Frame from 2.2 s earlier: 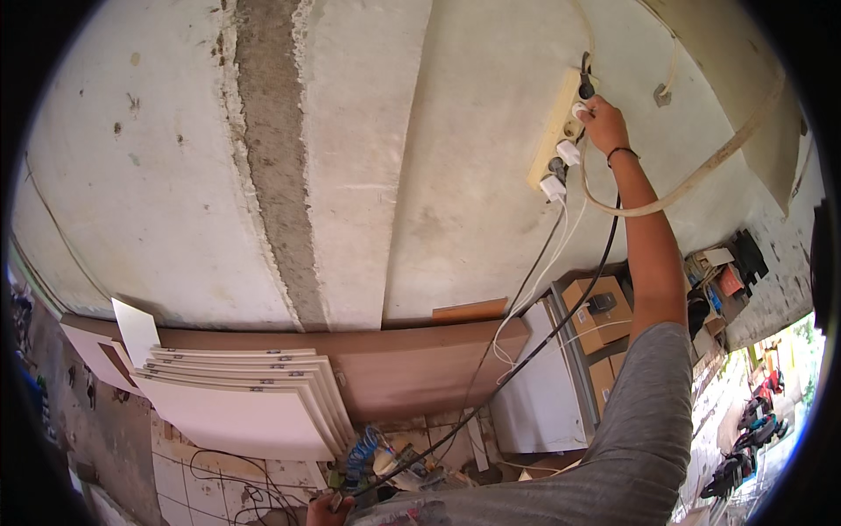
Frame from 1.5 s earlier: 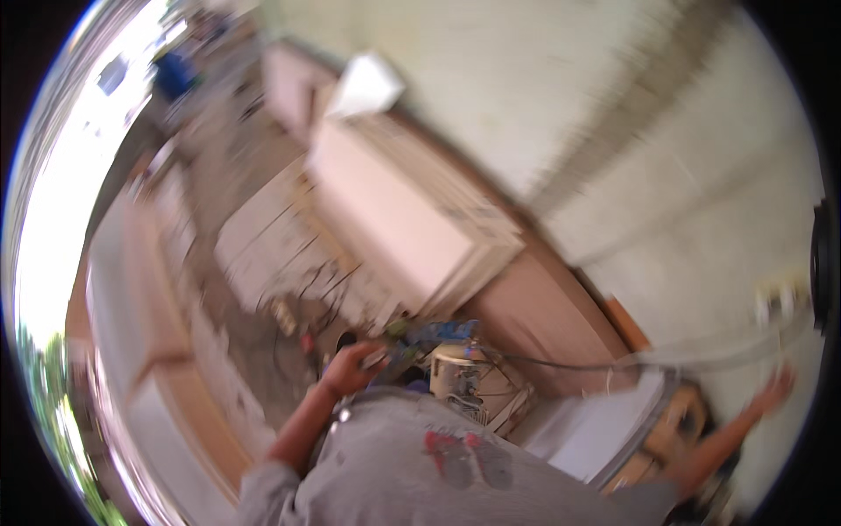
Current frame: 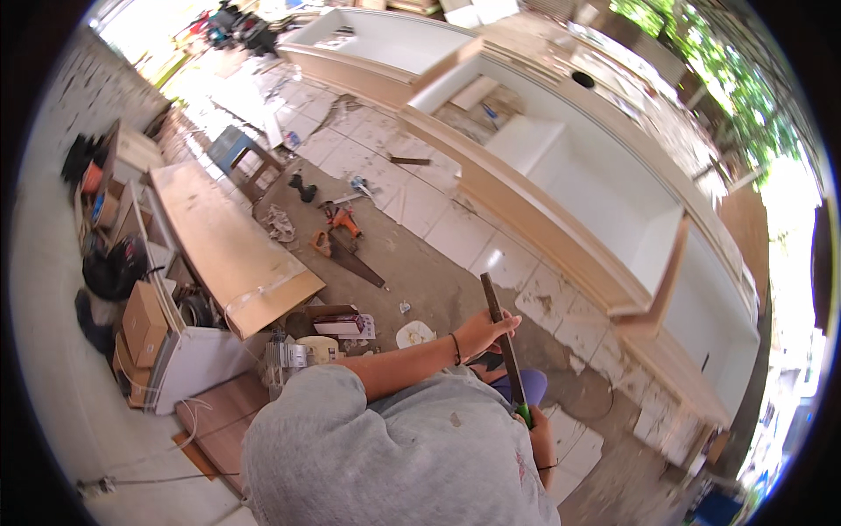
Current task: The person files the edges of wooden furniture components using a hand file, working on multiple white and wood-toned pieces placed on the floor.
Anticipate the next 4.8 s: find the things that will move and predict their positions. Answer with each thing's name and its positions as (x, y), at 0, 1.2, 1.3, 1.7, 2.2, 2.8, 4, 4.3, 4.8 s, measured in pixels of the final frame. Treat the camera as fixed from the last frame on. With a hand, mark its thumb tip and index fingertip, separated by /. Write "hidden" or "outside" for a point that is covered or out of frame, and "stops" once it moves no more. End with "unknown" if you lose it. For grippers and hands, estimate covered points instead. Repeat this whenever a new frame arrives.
metal hand file with green handle: (507, 350) (457, 89) (457, 76) (410, 54) (325, 26) (293, 29) (280, 46) stops
left hand: (517, 316)/(511, 325) (374, 184)/(365, 192) (352, 163)/(346, 171) (313, 139)/(313, 149) (299, 194)/(304, 206) (244, 78)/(246, 83) (277, 57)/(284, 61) stops
right hand: (512, 415)/(521, 412) (455, 120)/(454, 130) (448, 105)/(447, 114) (408, 66)/(407, 79) (326, 33)/(326, 42) (291, 33)/(289, 40) (283, 39)/(282, 41) stops

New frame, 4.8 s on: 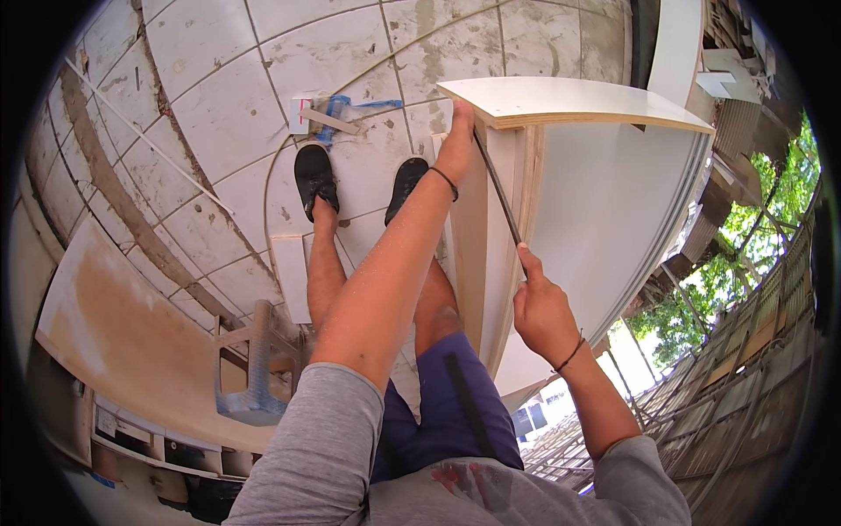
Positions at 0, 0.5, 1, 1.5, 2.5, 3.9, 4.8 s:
metal hand file with green handle: (506, 210) (513, 219) (491, 216) (556, 180) (556, 167) (529, 157) (530, 162)
left hand: (457, 100)/(467, 106) (466, 135)/(472, 132) (444, 120)/(449, 132) (494, 189)/(473, 171) (503, 172)/(485, 156) (484, 123)/(479, 116) (482, 121)/(490, 114)
right hand: (524, 286)/(525, 243) (536, 303)/(536, 263) (507, 259)/(506, 223) (635, 222)/(604, 183) (608, 202)/(591, 176) (577, 238)/(556, 192) (571, 233)/(564, 199)

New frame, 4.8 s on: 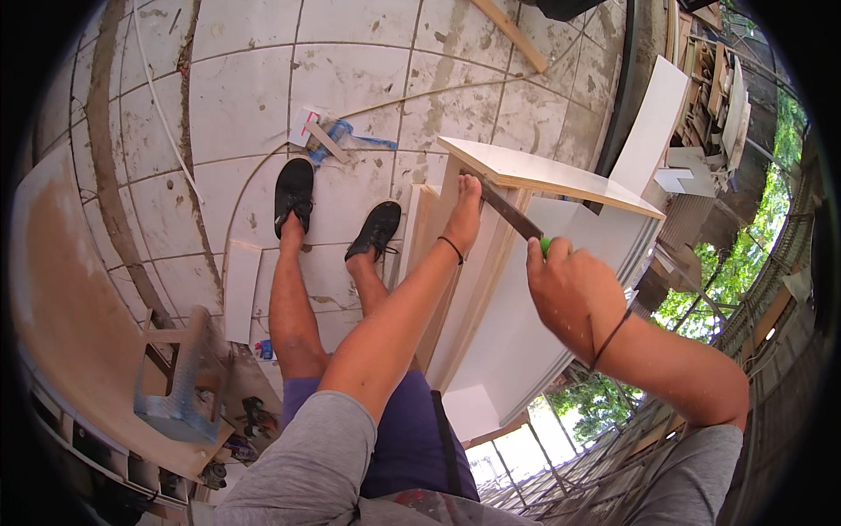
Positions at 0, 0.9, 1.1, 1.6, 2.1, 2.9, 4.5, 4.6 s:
metal hand file with green handle: (514, 218) (479, 230) (479, 229) (474, 221) (477, 216) (473, 229) (441, 305) (433, 292)
left hand: (474, 178)/(478, 174) (470, 160)/(461, 163) (468, 161)/(457, 164) (471, 156)/(456, 165) (461, 144)/(435, 162) (453, 139)/(458, 155) (456, 171)/(484, 148) (457, 172)/(488, 149)
right hand: (552, 274)/(547, 247) (504, 303)/(506, 269) (508, 299)/(512, 263) (495, 304)/(502, 268) (508, 298)/(513, 256) (496, 309)/(505, 269) (415, 315)/(388, 311) (409, 304)/(382, 299)

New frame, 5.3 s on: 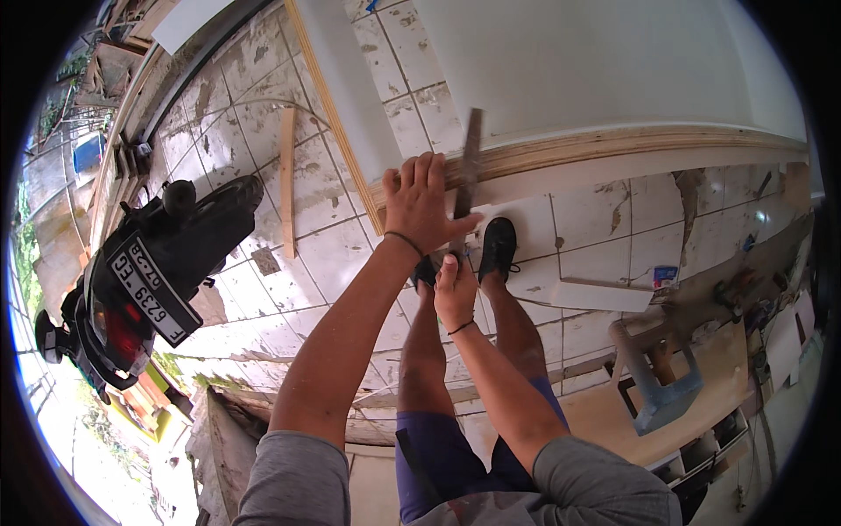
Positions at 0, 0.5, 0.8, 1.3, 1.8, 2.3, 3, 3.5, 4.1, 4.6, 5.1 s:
metal hand file with green handle: (464, 197) (471, 205) (461, 190) (450, 206) (435, 191) (432, 212) (454, 229) (536, 180) (500, 143) (499, 141) (492, 147)
left hand: (477, 223)/(436, 157) (471, 231)/(427, 160) (462, 209)/(428, 158) (454, 234)/(409, 153) (446, 211)/(414, 160) (437, 218)/(402, 166) (421, 250)/(377, 171) (411, 245)/(351, 163) (438, 224)/(410, 171) (433, 219)/(408, 170) (428, 215)/(407, 174)
right hand: (449, 253)/(439, 262) (448, 252)/(441, 257) (441, 238)/(436, 237) (432, 259)/(426, 260) (421, 239)/(416, 243) (410, 253)/(402, 259) (439, 267)/(426, 281) (592, 209)/(589, 173) (527, 130)/(541, 102) (525, 131)/(545, 103) (519, 135)/(537, 107)

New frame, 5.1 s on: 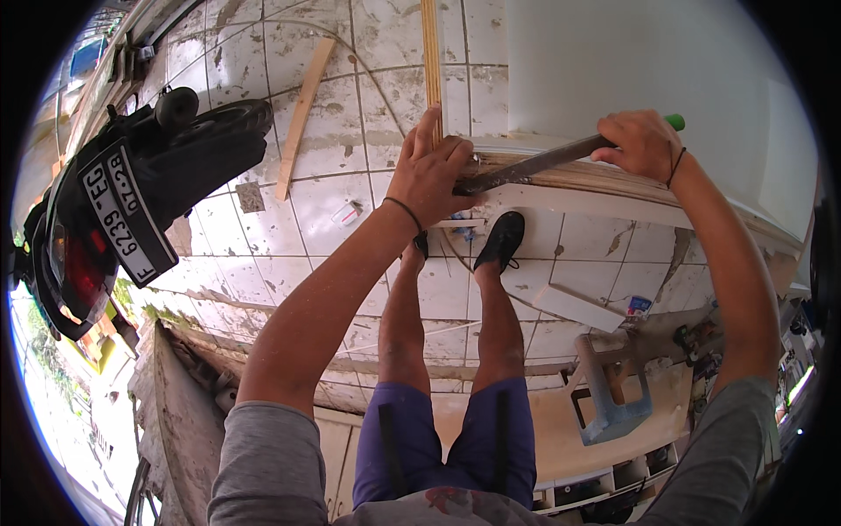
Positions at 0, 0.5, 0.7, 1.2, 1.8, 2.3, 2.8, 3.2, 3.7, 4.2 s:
metal hand file with green handle: (565, 155) (590, 163) (579, 155) (565, 133) (533, 200) (469, 203) (457, 207) (452, 202) (461, 201) (453, 201)
left hand: (475, 197)/(468, 148) (467, 208)/(455, 112) (460, 214)/(447, 124) (462, 189)/(458, 145) (405, 176)/(378, 162) (442, 128)/(440, 135) (425, 128)/(431, 137) (426, 126)/(432, 135) (412, 129)/(426, 130) (419, 126)/(430, 142)
right hand: (594, 155)/(614, 135) (624, 164)/(645, 148) (610, 157)/(630, 140) (600, 141)/(625, 123) (562, 264)/(569, 270) (493, 248)/(502, 247) (483, 246)/(494, 246) (478, 246)/(488, 245) (492, 239)/(504, 238) (483, 241)/(494, 242)

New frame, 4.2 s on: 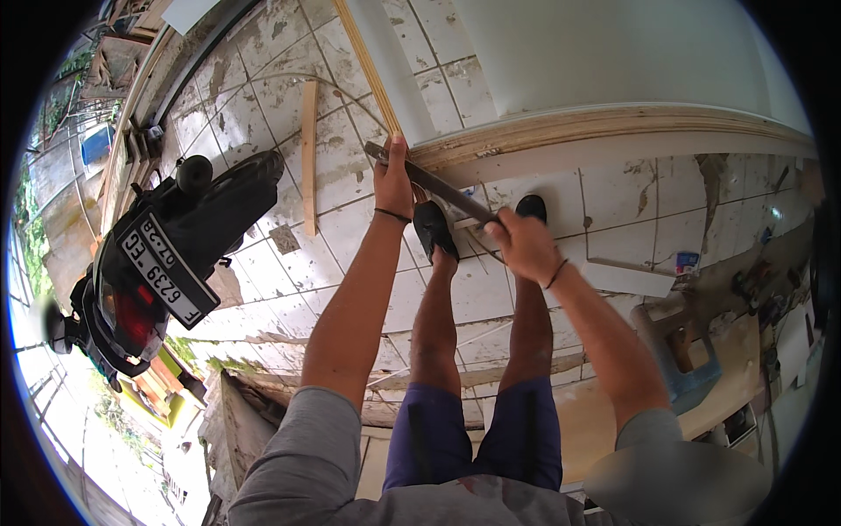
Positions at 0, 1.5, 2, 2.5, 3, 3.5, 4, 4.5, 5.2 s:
metal hand file with green handle: (449, 195) (443, 202) (544, 318) (575, 213) (574, 178) (569, 176) (593, 172) (624, 167) (652, 163)
left hand: (397, 135)/(414, 147) (396, 134)/(415, 138) (447, 244)/(457, 247) (433, 207)/(482, 188) (446, 196)/(472, 156) (459, 187)/(488, 153) (486, 176)/(523, 148) (508, 174)/(549, 151) (548, 155)/(562, 129)
right hand: (490, 227)/(503, 225) (469, 240)/(484, 246) (598, 381)/(587, 345) (654, 267)/(627, 238) (638, 197)/(614, 179) (649, 190)/(626, 177) (673, 186)/(655, 177) (709, 191)/(701, 186) (718, 189)/(704, 179)

